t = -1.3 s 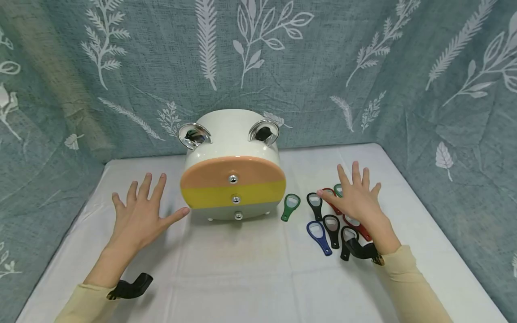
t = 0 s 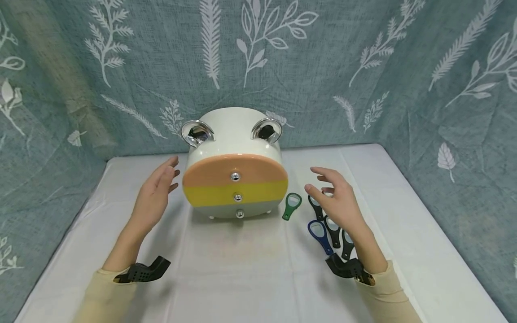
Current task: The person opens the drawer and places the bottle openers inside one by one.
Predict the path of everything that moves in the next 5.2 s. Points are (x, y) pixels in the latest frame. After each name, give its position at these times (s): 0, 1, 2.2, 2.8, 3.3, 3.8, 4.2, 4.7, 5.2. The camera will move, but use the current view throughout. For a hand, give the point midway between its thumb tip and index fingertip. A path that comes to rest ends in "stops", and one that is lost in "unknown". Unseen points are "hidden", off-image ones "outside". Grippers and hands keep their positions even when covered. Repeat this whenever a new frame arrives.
left hand: (169, 162) (188, 143) (181, 155) (179, 159) stops
right hand: (297, 177) (276, 192) (230, 185) (226, 178) (225, 177) (224, 179) (225, 182) (226, 185) (226, 186)

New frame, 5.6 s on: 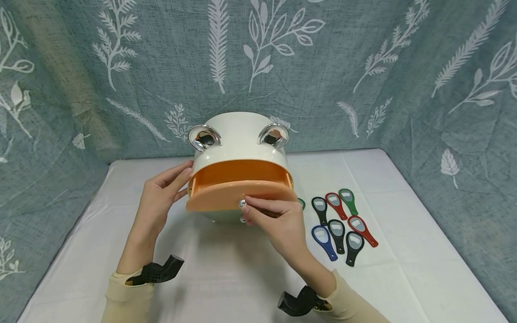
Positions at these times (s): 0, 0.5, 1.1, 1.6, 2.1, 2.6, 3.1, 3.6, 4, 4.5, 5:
right hand: (234, 203) (233, 211) (234, 215) (240, 220) (301, 210) (342, 188) (342, 193) (337, 197) (339, 199) stops

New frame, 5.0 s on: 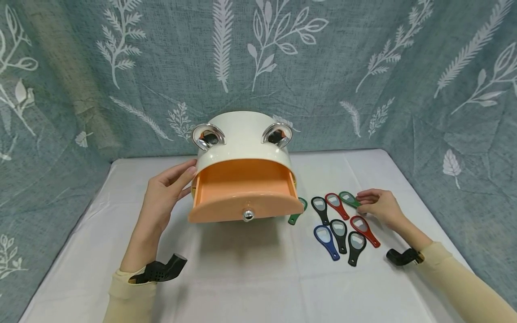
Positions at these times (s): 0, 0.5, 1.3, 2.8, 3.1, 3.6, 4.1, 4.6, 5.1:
green bottle opener: (351, 201) (353, 203) (349, 184) (247, 190) stops
right hand: (344, 201) (345, 201) (344, 187) (263, 174) (277, 170) (311, 176) (327, 190) (326, 195) (325, 202)

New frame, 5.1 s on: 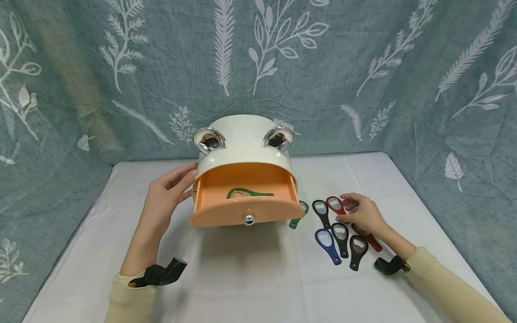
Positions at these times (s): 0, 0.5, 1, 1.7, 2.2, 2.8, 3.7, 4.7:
red bottle opener: (338, 207) (340, 208) (342, 209) (341, 210) (346, 204) (309, 173) (250, 192) (250, 192)
right hand: (326, 205) (332, 205) (335, 208) (334, 207) (340, 199) (310, 174) (265, 172) (311, 188)

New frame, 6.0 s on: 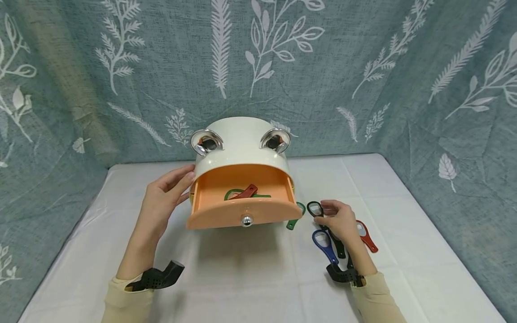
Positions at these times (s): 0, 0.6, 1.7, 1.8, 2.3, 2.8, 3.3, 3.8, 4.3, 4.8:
black bottle opener: (317, 213) (318, 213) (319, 214) (319, 214) (319, 213) (319, 211) (322, 204) (326, 180) (291, 170) (260, 193)
right hand: (306, 209) (309, 214) (312, 210) (313, 209) (315, 207) (315, 206) (316, 201) (321, 179) (288, 166) (262, 169)

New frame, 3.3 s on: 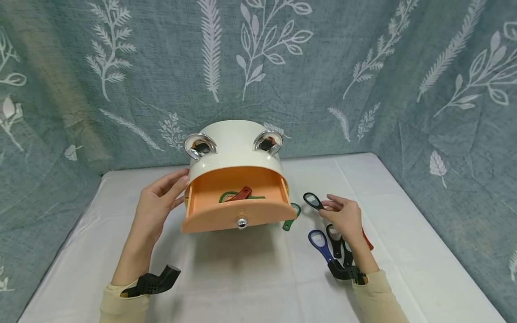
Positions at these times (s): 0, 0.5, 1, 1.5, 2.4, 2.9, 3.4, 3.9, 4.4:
black bottle opener: (316, 204) (318, 179) (281, 168) (251, 192) stops
right hand: (311, 201) (314, 179) (281, 166) (255, 170) (263, 202) (248, 215) (237, 219) (232, 222) (229, 216)

